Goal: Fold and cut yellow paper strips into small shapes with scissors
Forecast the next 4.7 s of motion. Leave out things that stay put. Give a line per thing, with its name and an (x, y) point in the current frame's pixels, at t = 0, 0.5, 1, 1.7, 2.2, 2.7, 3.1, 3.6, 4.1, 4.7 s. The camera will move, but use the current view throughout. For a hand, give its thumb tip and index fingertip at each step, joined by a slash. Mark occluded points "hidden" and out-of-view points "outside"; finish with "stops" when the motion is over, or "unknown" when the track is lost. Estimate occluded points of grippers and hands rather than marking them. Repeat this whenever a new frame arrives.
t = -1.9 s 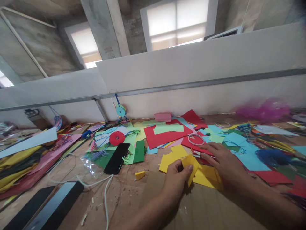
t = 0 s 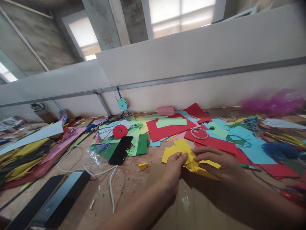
folded yellow paper strip with cut-outs: (191, 160) (191, 158) (193, 158) (193, 158) (193, 159) (194, 158) (194, 156) (193, 155) (197, 155) (200, 156)
left hand: (189, 153)/(190, 157) (198, 159)/(197, 160) (199, 160)/(198, 159) (196, 156)/(196, 157) (198, 158)/(196, 160) (198, 159)/(197, 157) (197, 160)/(194, 157) (199, 160)/(197, 158) (206, 166)/(202, 159) (197, 159)/(195, 154)
right hand: (202, 164)/(195, 162) (200, 160)/(199, 163) (198, 160)/(200, 164) (201, 152)/(202, 157) (197, 158)/(202, 166) (200, 157)/(208, 165) (201, 158)/(200, 157) (199, 162)/(199, 165) (199, 160)/(204, 165) (199, 157)/(197, 157)

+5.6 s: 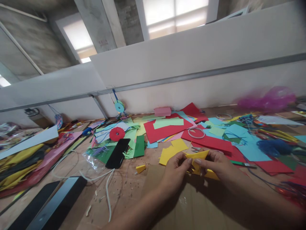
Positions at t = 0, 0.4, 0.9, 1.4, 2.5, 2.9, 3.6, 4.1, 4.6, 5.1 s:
folded yellow paper strip with cut-outs: (197, 158) (196, 159) (197, 159) (192, 152) (192, 158) (194, 158) (192, 157) (193, 156) (195, 154) (195, 153)
left hand: (195, 159)/(191, 165) (193, 158)/(190, 166) (192, 159)/(191, 168) (190, 146)/(188, 154) (195, 153)/(188, 158) (196, 153)/(190, 159) (195, 150)/(189, 156) (197, 152)/(190, 158) (194, 150)/(192, 157) (195, 159)/(196, 158)
right hand: (195, 160)/(193, 159) (195, 159)/(194, 161) (194, 163)/(198, 167) (189, 155)/(192, 165) (196, 164)/(193, 166) (200, 163)/(193, 165) (196, 158)/(198, 161) (195, 157)/(199, 161) (195, 156)/(200, 160) (196, 154)/(201, 159)

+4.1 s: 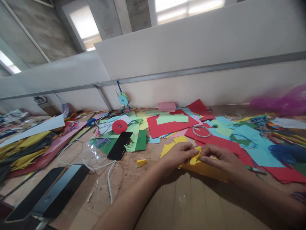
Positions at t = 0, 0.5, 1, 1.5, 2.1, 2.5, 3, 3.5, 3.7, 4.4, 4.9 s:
folded yellow paper strip with cut-outs: (196, 155) (198, 153) (199, 152) (197, 149) (197, 149) (198, 149) (198, 150) (200, 150) (200, 150) (199, 146) (199, 145)
left hand: (201, 151)/(193, 156) (199, 149)/(195, 155) (198, 158)/(199, 157) (198, 152)/(194, 154) (198, 148)/(193, 152) (199, 150)/(194, 153) (198, 151)/(196, 154) (197, 153)/(198, 155) (198, 153)/(198, 157) (199, 145)/(197, 150) (198, 146)/(197, 149)
right hand: (199, 157)/(203, 161) (199, 155)/(204, 159) (199, 153)/(204, 159) (201, 153)/(202, 156) (199, 155)/(199, 158) (200, 157)/(200, 160) (199, 152)/(202, 157) (201, 150)/(205, 155) (201, 150)/(205, 156) (201, 148)/(202, 153) (203, 146)/(204, 147)

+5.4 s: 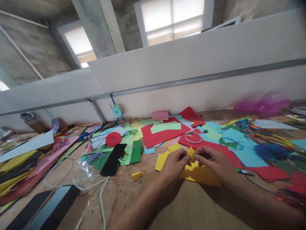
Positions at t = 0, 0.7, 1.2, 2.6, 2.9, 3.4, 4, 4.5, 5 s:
left hand: (190, 157)/(191, 162) (190, 159)/(191, 163) (190, 160)/(191, 165) (186, 149)/(189, 160) (193, 152)/(194, 162) (191, 151)/(194, 163) (191, 155)/(191, 166) (193, 157)/(192, 169) (192, 157)/(193, 165)
right hand: (193, 156)/(195, 158) (194, 156)/(196, 160) (194, 156)/(196, 159) (194, 152)/(195, 155) (196, 153)/(197, 153) (199, 153)/(199, 157) (196, 154)/(199, 157) (198, 149)/(202, 157) (195, 154)/(196, 153)

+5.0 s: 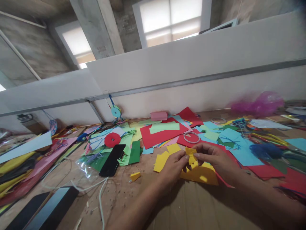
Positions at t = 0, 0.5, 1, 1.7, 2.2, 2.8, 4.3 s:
left hand: (190, 157)/(191, 165) (187, 160)/(189, 160) (191, 154)/(192, 161) (190, 154)/(187, 161) (192, 156)/(190, 162) (188, 152)/(186, 161) (190, 159)/(191, 166)
right hand: (193, 154)/(194, 153) (192, 160)/(189, 155) (195, 151)/(197, 157) (193, 155)/(195, 160) (192, 156)/(197, 163) (190, 160)/(192, 165) (193, 156)/(195, 159)

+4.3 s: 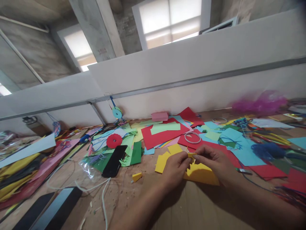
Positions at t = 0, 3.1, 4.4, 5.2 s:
folded yellow paper strip with cut-outs: (192, 157) (182, 170) (192, 207) (185, 199)
left hand: (191, 159)/(192, 166) (170, 176)/(169, 163) (199, 216)/(201, 199) (185, 198)/(186, 181)

